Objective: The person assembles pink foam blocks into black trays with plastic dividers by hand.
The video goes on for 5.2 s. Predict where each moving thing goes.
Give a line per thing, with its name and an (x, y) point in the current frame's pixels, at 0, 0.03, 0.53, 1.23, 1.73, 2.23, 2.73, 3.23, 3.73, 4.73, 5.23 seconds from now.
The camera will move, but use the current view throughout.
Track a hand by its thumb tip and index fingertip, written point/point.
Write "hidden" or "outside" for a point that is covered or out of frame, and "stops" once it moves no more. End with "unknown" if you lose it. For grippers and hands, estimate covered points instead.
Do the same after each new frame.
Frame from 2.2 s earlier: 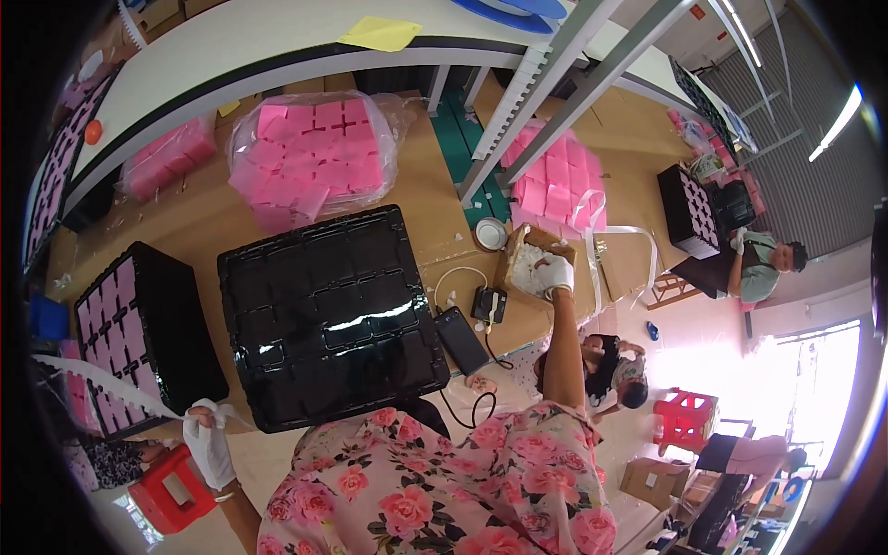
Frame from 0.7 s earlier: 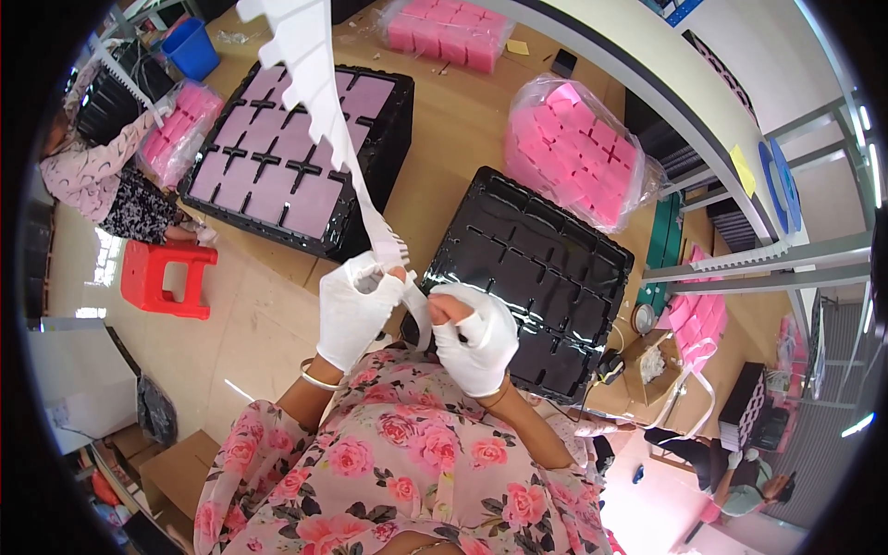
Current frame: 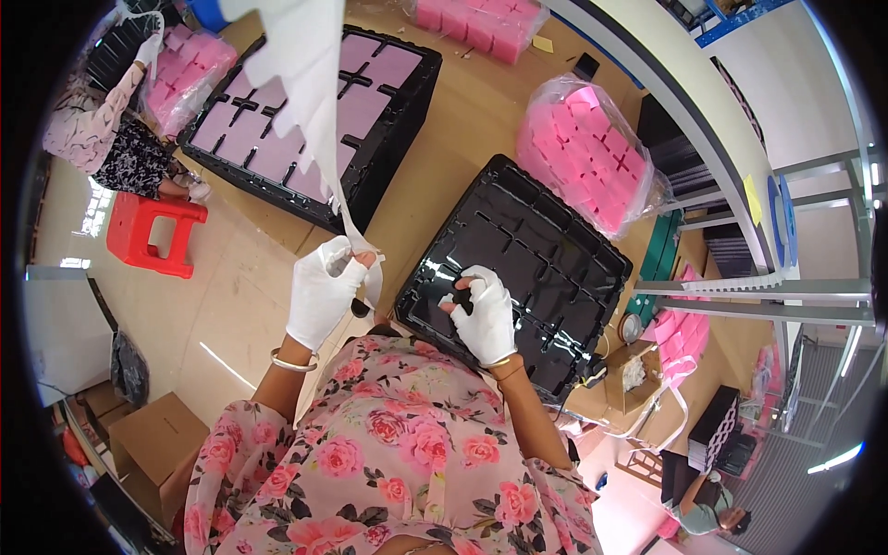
white notched carrier strip: (319, 125) (314, 126) (352, 147) (354, 145) (302, 103) (530, 185) stops
pink slotted foam sheet: (586, 155) (586, 155) (586, 155) (586, 155) (586, 155) (586, 155) (573, 159) (561, 152) (573, 186) (532, 257) (522, 265)
left hand: (368, 259)/(365, 262) (369, 258)/(367, 262) (361, 238)/(364, 230) (289, 243)/(298, 244) (294, 260)/(290, 244) (511, 107)/(513, 99) (519, 127)/(515, 113) (518, 113)/(515, 117) (515, 159)/(516, 156) (450, 252)/(453, 255) (437, 270)/(438, 273)
right hand: (451, 302)/(464, 292) (451, 303)/(465, 291) (461, 300)/(464, 294) (459, 312)/(460, 312) (627, 349)/(629, 347) (634, 274)/(634, 264) (554, 198)/(543, 192) (589, 189)/(593, 182) (601, 243)/(631, 232) (552, 330)/(574, 321) (544, 352)/(563, 343)

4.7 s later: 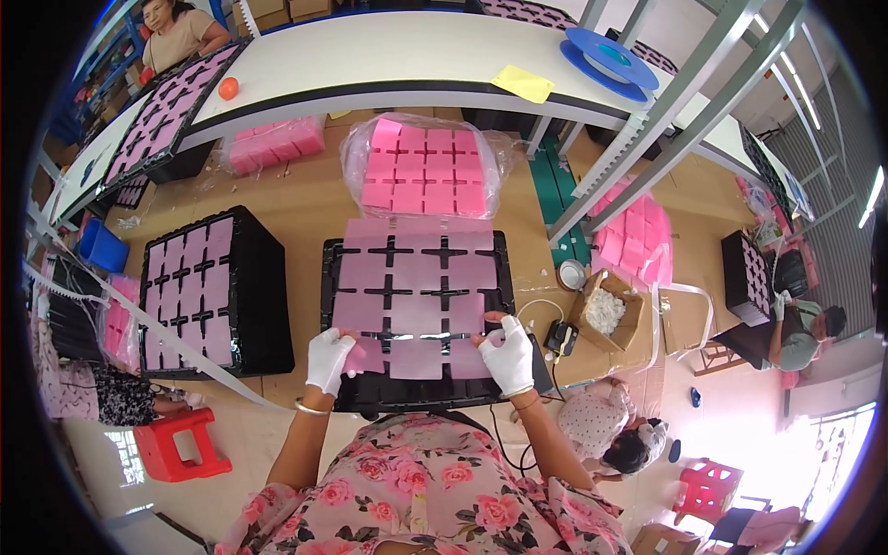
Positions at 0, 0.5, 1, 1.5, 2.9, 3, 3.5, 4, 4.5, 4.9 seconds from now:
pink slotted foam sheet: (416, 294) (414, 306) (416, 314) (419, 317) (423, 320) (425, 321) (421, 343) (441, 340) (441, 339) (410, 353)
left hand: (353, 336)/(358, 336) (354, 355)/(357, 357) (354, 362)/(359, 364) (357, 364)/(361, 367) (369, 370)/(370, 372) (369, 370)/(371, 371) (393, 424)/(395, 426) (437, 253)/(407, 244) (443, 258)/(430, 250) (344, 349)/(338, 355)
right hand: (478, 338)/(491, 318) (487, 360)/(499, 342) (489, 368)/(497, 352) (481, 370)/(490, 354) (501, 373)/(510, 360) (500, 375)/(509, 362) (530, 353)/(536, 335) (537, 357)/(549, 338) (543, 337)/(552, 333) (495, 313)/(497, 305)

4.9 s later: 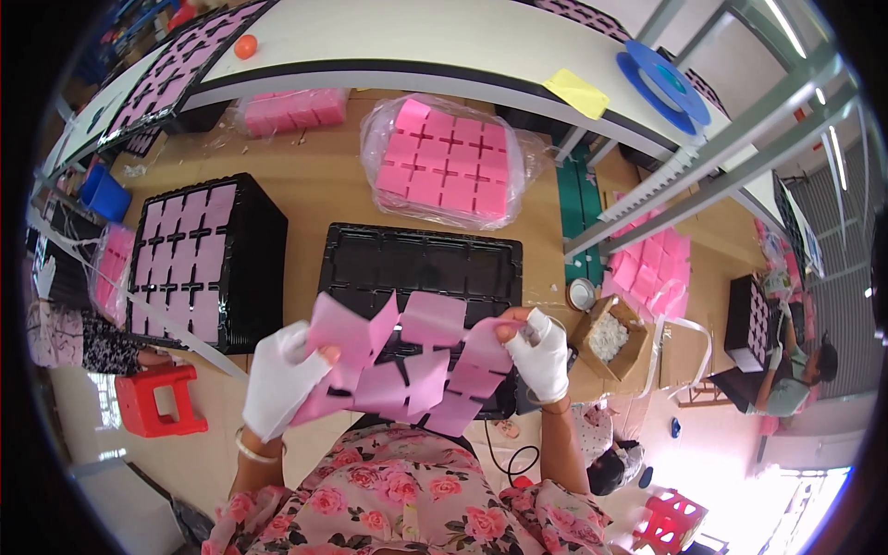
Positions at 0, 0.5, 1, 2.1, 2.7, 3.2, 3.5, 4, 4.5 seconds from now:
pink slotted foam sheet: (405, 361) (411, 336) (415, 325) stops
left hand: (336, 351)/(328, 356) (347, 277)/(341, 278) (350, 257)/(341, 256) (331, 262)/(328, 245) (405, 254)/(415, 244) (366, 251)/(369, 240) (360, 264)/(367, 255) (369, 308)/(358, 278) (344, 333)/(349, 325)
right hand: (499, 330)/(503, 321) (480, 280)/(486, 272) (487, 269)/(494, 259) (520, 287)/(528, 261) (490, 267)/(488, 254) (508, 269)/(505, 251) (480, 309)/(489, 284) (496, 323)/(492, 315) (486, 361)/(478, 355)

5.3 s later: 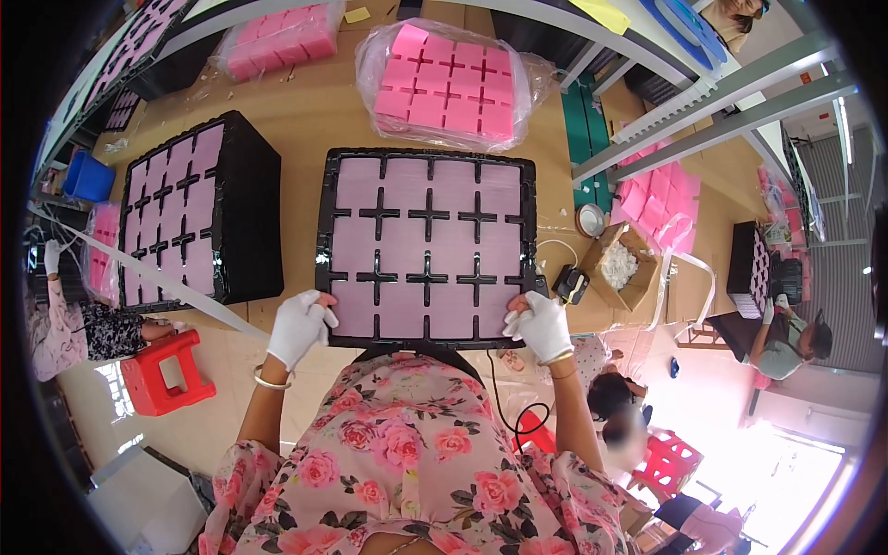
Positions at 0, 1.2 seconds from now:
pink slotted foam sheet: (427, 247) (196, 222)
black plastic divider tray: (427, 250) (200, 226)
left hand: (322, 304)/(332, 308) (129, 254)/(127, 256)
right hand: (527, 312)/(512, 310) (263, 219)/(286, 186)

